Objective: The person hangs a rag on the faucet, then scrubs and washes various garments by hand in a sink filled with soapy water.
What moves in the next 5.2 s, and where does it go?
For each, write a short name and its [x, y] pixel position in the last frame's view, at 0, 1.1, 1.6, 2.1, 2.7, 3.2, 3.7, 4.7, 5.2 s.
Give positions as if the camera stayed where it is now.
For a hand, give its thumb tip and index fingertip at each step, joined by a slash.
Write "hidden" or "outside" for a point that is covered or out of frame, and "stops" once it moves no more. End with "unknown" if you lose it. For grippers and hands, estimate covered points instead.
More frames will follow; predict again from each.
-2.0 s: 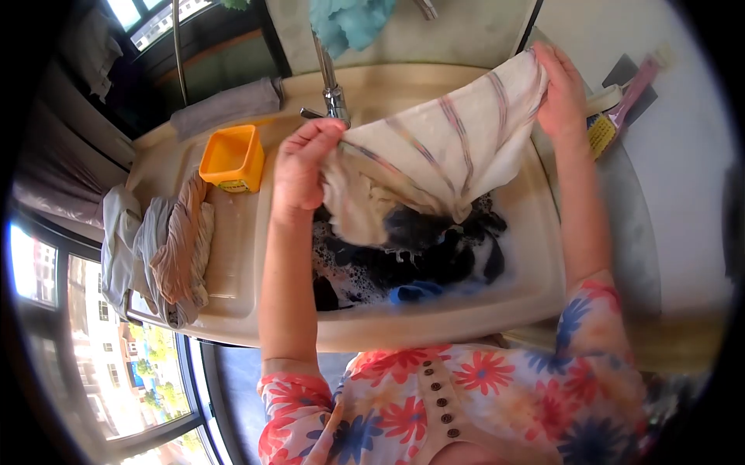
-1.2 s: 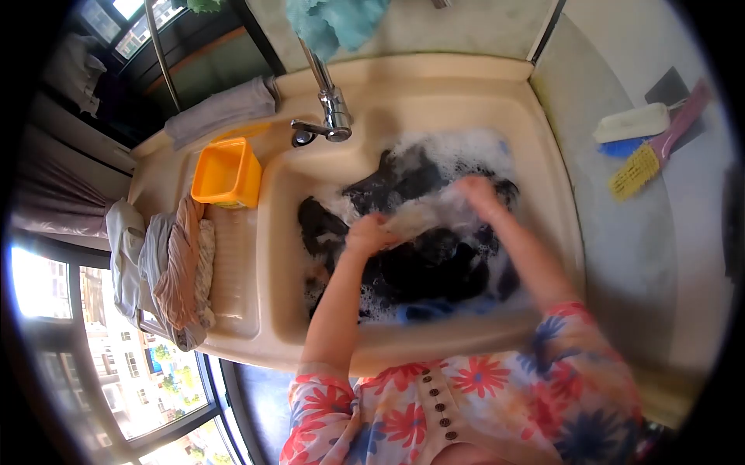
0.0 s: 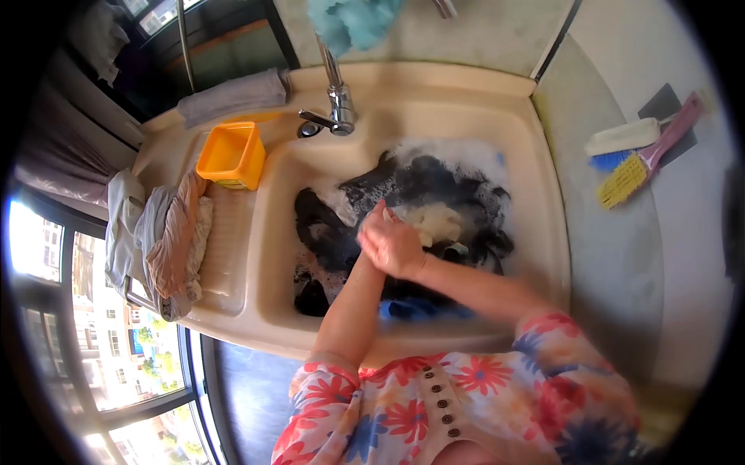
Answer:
cream striped garment: [428, 224] [428, 225] [420, 228] [410, 225] [430, 225] [411, 217] [413, 232] [399, 220] [395, 210]
left hand: [361, 226]/[374, 209] [357, 201]/[370, 199] [388, 198]/[400, 202] [398, 225]/[384, 210] [385, 219]/[394, 216] [407, 230]/[392, 209] [399, 220]/[397, 217] [376, 200]/[381, 199] [342, 177]/[334, 169]
right hand: [362, 236]/[372, 226] [370, 222]/[369, 218] [394, 188]/[400, 192] [431, 208]/[435, 208] [377, 222]/[381, 221] [429, 215]/[434, 205] [386, 194]/[394, 197] [418, 202]/[425, 203] [443, 216]/[444, 205]

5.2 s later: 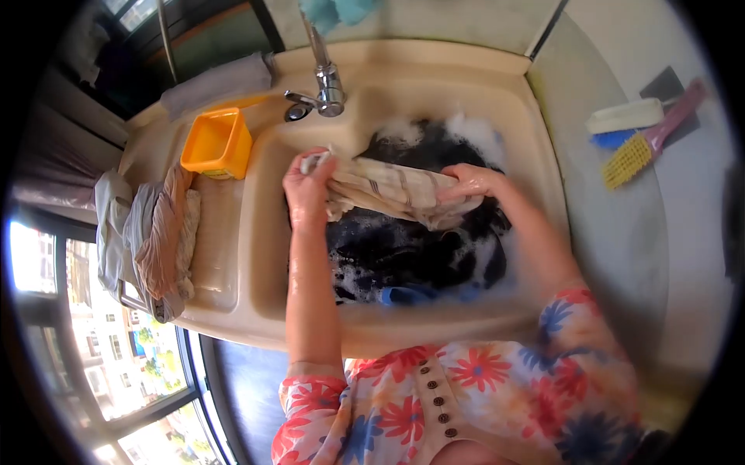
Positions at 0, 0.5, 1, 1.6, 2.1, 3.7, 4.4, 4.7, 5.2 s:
cream striped garment: [390, 192] [419, 167] [386, 230] [362, 148] [361, 238] [307, 148] [366, 196] [386, 209] [366, 215]
left hand: [332, 159]/[324, 152] [278, 166]/[270, 155] [366, 202]/[367, 199] [235, 113]/[239, 102] [288, 294]/[301, 278] [94, 164]/[100, 157] [252, 322]/[248, 305] [293, 289]/[297, 281] [301, 238]/[305, 230]
right hand: [440, 197]/[440, 186] [521, 106]/[509, 84] [386, 213]/[376, 204] [437, 67]/[419, 57] [427, 256]/[420, 247] outside outside [494, 38]/[491, 37] [405, 167]/[400, 158]

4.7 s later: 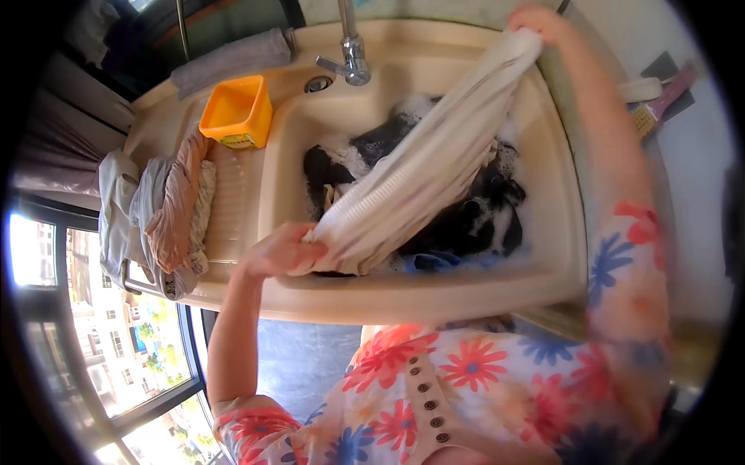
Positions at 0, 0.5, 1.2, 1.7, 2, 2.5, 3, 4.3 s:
cream striped garment: [419, 169] [389, 185] [380, 191] [370, 191] [378, 183] [391, 178] [393, 173] [416, 183]
left hand: [325, 250]/[327, 244] [324, 207]/[327, 200] [329, 183]/[328, 181] [332, 182]/[327, 176] [326, 181]/[327, 180] [328, 181]/[333, 180] [324, 176]/[329, 174] [379, 179]/[376, 167]
right hand: [511, 21]/[508, 19] [425, 140]/[420, 131] [278, 124]/[270, 98] [227, 155]/[240, 133] [276, 107]/[276, 107] [386, 156]/[384, 155] [376, 184]/[373, 181] [459, 144]/[455, 134]

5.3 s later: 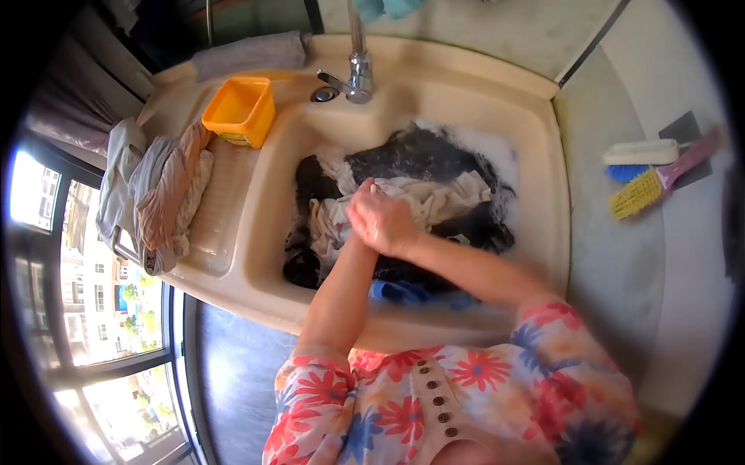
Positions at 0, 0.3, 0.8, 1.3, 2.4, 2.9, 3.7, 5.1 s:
cream striped garment: [410, 205] [412, 202] [418, 202] [412, 181] [406, 207] [433, 168] [422, 207] [445, 189]
left hand: [365, 187]/[379, 180] [370, 183]/[384, 177] [408, 194]/[394, 179] [360, 165]/[361, 159] [366, 183]/[380, 180] [400, 192]/[381, 185] [371, 176]/[384, 170] [417, 204]/[414, 189]
right hand: [372, 171]/[381, 178] [376, 171]/[384, 177] [404, 170]/[406, 169] [465, 146]/[457, 137] [360, 206]/[369, 200] [492, 103]/[486, 117] [371, 181]/[378, 175] [491, 141]/[489, 146]

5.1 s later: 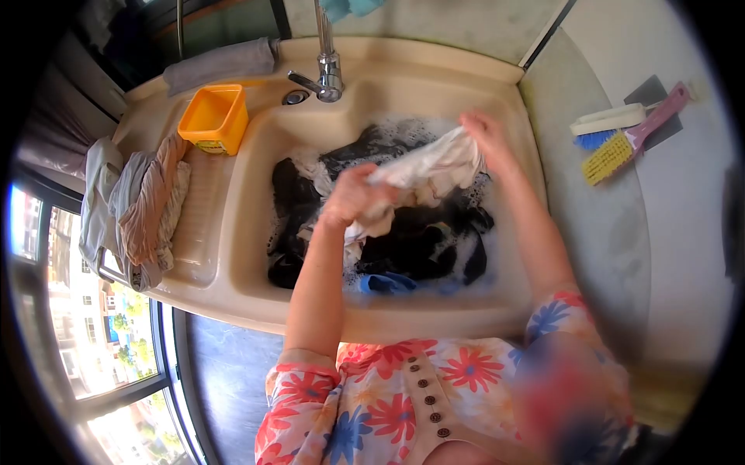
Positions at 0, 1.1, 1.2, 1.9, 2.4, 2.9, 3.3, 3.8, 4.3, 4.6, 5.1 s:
cream striped garment: [419, 174] [355, 213] [361, 211] [369, 210] [398, 194] [392, 196] [353, 221] [395, 206] [379, 191] [404, 182] [348, 203]
left hand: [393, 192]/[389, 178] [376, 179]/[387, 180] [383, 170]/[392, 175] [367, 185]/[376, 184] [378, 166]/[382, 168] [370, 166]/[375, 159] [366, 172]/[376, 171] [402, 168]/[406, 167] [362, 164]/[366, 154] [367, 157]/[372, 153] [370, 173]/[382, 166]
right hand: [459, 124]/[458, 131] [380, 171]/[390, 172] [398, 161]/[408, 166] [365, 189]/[372, 189] [418, 138]/[423, 154] [402, 160]/[393, 149] [362, 163]/[368, 166] [418, 182]/[397, 156] [424, 203]/[421, 189] [425, 158]/[413, 146] [369, 165]/[376, 164]

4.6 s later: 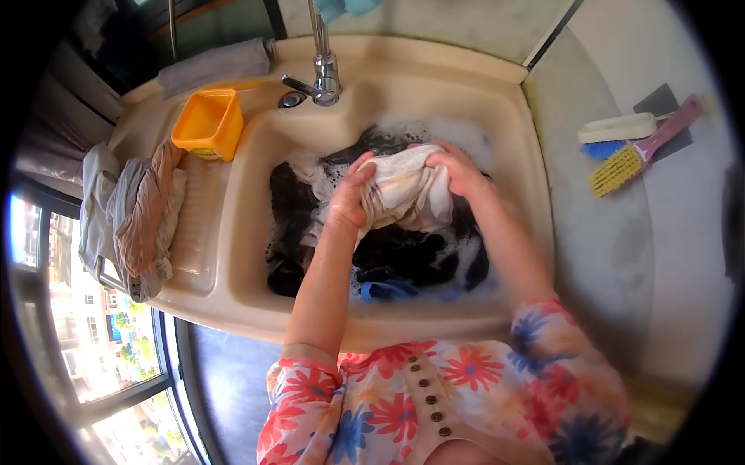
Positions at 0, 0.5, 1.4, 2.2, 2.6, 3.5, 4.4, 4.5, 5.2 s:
cream striped garment: [404, 189] [347, 211] [431, 182] [410, 209] [422, 211] [402, 221] [402, 207] [394, 200] [404, 209]
left hand: [366, 163]/[372, 159] [369, 179]/[381, 171] [394, 193]/[381, 179] [366, 179]/[380, 174] [379, 186]/[392, 186] [379, 191]/[390, 189] [391, 192]/[385, 184] [382, 179]/[390, 181] [399, 210]/[378, 184]
right hand: [426, 165]/[414, 152] [368, 172]/[375, 172] [460, 150]/[456, 128] [362, 192]/[362, 187] [377, 194]/[383, 193] [377, 177]/[389, 181] [412, 198]/[419, 193] [388, 199]/[394, 191] [416, 197]/[425, 184]

